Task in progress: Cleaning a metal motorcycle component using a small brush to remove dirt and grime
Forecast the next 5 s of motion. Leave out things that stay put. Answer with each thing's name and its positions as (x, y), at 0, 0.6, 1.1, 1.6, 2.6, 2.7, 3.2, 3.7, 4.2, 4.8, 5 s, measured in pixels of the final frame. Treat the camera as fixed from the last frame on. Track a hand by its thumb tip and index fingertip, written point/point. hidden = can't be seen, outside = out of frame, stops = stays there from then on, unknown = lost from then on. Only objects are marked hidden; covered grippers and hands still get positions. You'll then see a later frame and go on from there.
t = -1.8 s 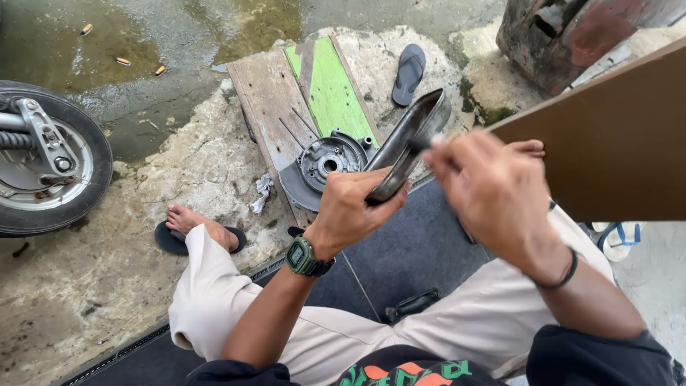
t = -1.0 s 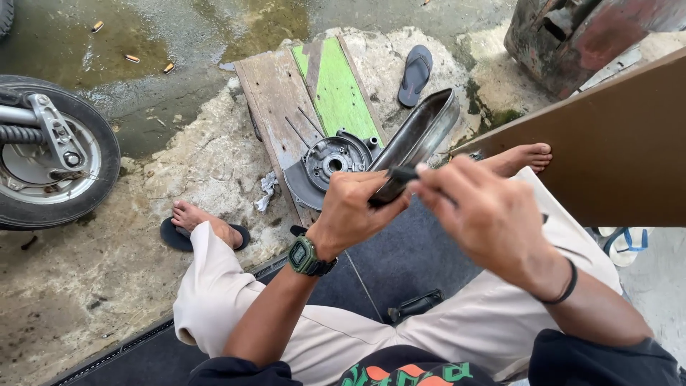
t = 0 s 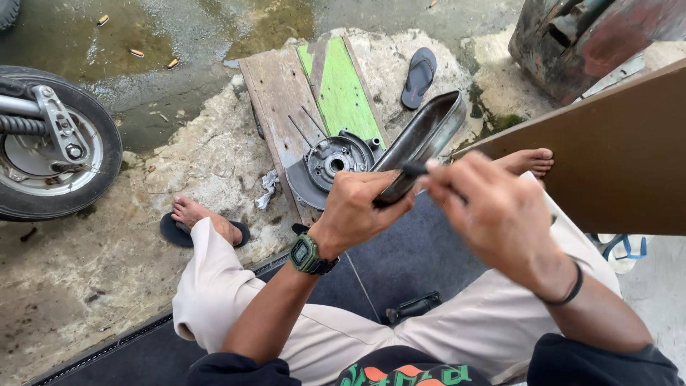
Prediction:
small black brush: (418, 169) (425, 165) (450, 125) (415, 179) (413, 180) (433, 168) (448, 153) (453, 147) (439, 160) (470, 130) (425, 175)
left hand: (411, 196)/(412, 185) (413, 197)/(417, 178) (411, 195)/(414, 179) (418, 195)/(402, 202) (416, 197)/(412, 188) (412, 195)/(414, 181) (418, 195)/(420, 181) (421, 194)/(422, 182) (419, 196)/(421, 185) (423, 195)/(421, 184) (415, 197)/(415, 191)
right hand: (428, 183)/(437, 171) (434, 175)/(447, 168) (456, 135)/(469, 138) (424, 191)/(433, 176) (420, 194)/(436, 184) (438, 171)/(453, 180) (457, 163)/(473, 170) (461, 160)/(471, 155) (447, 169)/(465, 173) (471, 139)/(489, 144) (435, 187)/(448, 179)

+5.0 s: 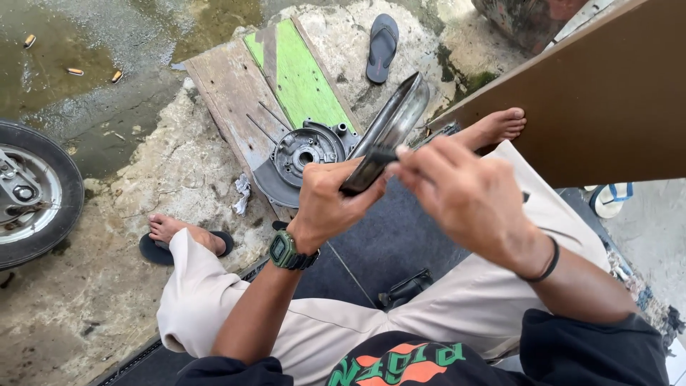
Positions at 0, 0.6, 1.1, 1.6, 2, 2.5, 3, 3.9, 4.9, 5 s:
small black brush: (388, 157) (388, 156) (414, 114) (382, 157) (379, 160) (410, 112) (394, 133) (430, 104) (402, 135) (422, 102)
left hand: (383, 180)/(382, 173) (380, 177)/(380, 176) (384, 172)/(381, 170) (381, 178)/(375, 179) (377, 176)/(374, 177) (382, 174)/(380, 172) (382, 178)/(381, 169) (390, 183)/(382, 188) (384, 181)/(383, 171) (384, 177)/(375, 184)
right hand: (399, 168)/(412, 158) (398, 168)/(413, 160) (422, 125)/(438, 124) (392, 172)/(404, 162) (391, 172)/(402, 161) (416, 122)/(433, 119) (402, 141)/(426, 149) (436, 103)/(444, 104) (414, 122)/(417, 146) (432, 106)/(437, 105)

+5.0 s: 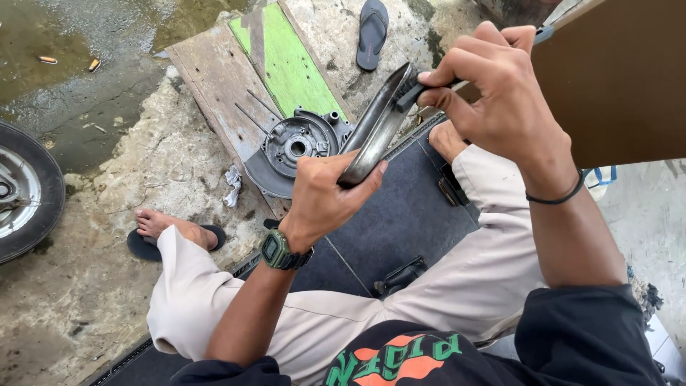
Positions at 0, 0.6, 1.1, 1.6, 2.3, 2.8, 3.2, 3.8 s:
small black brush: (418, 90) (415, 82) (415, 88) (433, 76) (449, 74) (414, 120) (436, 91) (413, 122)
right hand: (428, 94)/(433, 93) (400, 52)/(418, 83) (391, 60)/(422, 77) (400, 92)/(438, 75) (408, 96)/(462, 71) (380, 147)/(424, 114) (395, 121)/(442, 93) (378, 148)/(423, 118)

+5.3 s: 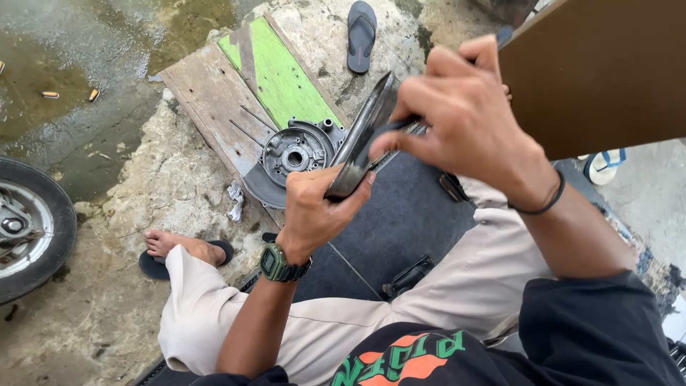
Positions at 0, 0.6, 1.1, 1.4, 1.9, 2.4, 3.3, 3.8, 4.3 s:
small black brush: (397, 125) (396, 121) (418, 97) (401, 121) (427, 87) (389, 135) (425, 90) (387, 139) (404, 124)
left hand: (371, 179)/(360, 193) (370, 180)/(361, 191) (368, 180)/(360, 187) (368, 181)/(356, 195) (369, 181)/(358, 191) (367, 183)/(349, 201) (368, 181)/(353, 196) (367, 188)/(353, 202) (368, 187)/(362, 192)
right hand: (364, 155)/(408, 120) (370, 148)/(415, 110) (378, 126)/(425, 94) (368, 148)/(404, 117) (384, 116)/(435, 83) (362, 163)/(402, 127) (384, 120)/(434, 86) (364, 163)/(401, 130) (367, 153)/(414, 119)

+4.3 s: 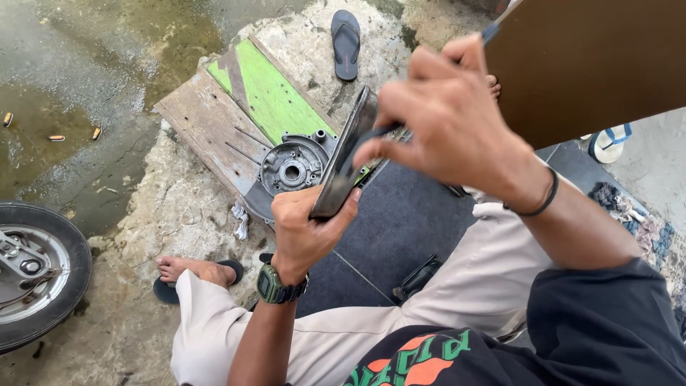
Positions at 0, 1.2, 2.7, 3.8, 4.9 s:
small black brush: (381, 131) (402, 98) (374, 146) (402, 105) (400, 113)
right hand: (347, 163)/(391, 124) (363, 129)/(415, 93) (346, 172)/(382, 135) (367, 133)/(409, 103) (361, 141)/(404, 106)

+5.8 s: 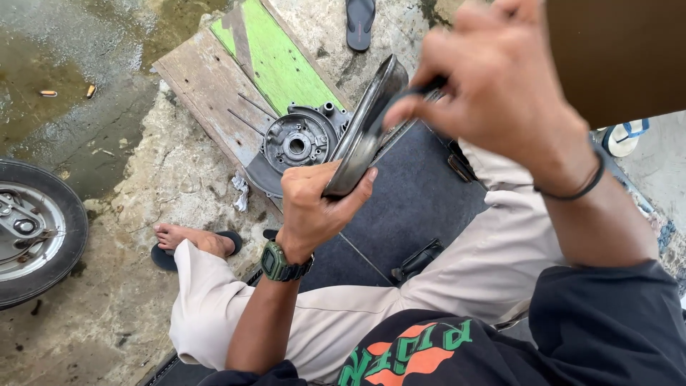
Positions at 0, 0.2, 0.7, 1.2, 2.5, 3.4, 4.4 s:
small black brush: (420, 90) (402, 118) (412, 102) (433, 69) (433, 77) (402, 128) (403, 136)
left hand: (370, 174)/(360, 183) (372, 178)/(362, 189) (369, 177)/(364, 181) (369, 179)/(362, 186) (373, 176)/(372, 169) (375, 178)/(358, 195) (377, 180)/(366, 190)
right hand: (377, 124)/(428, 84) (367, 150)/(418, 108) (375, 135)/(420, 96) (391, 96)/(441, 67) (387, 114)/(444, 73) (367, 156)/(412, 115) (369, 160)/(418, 127)

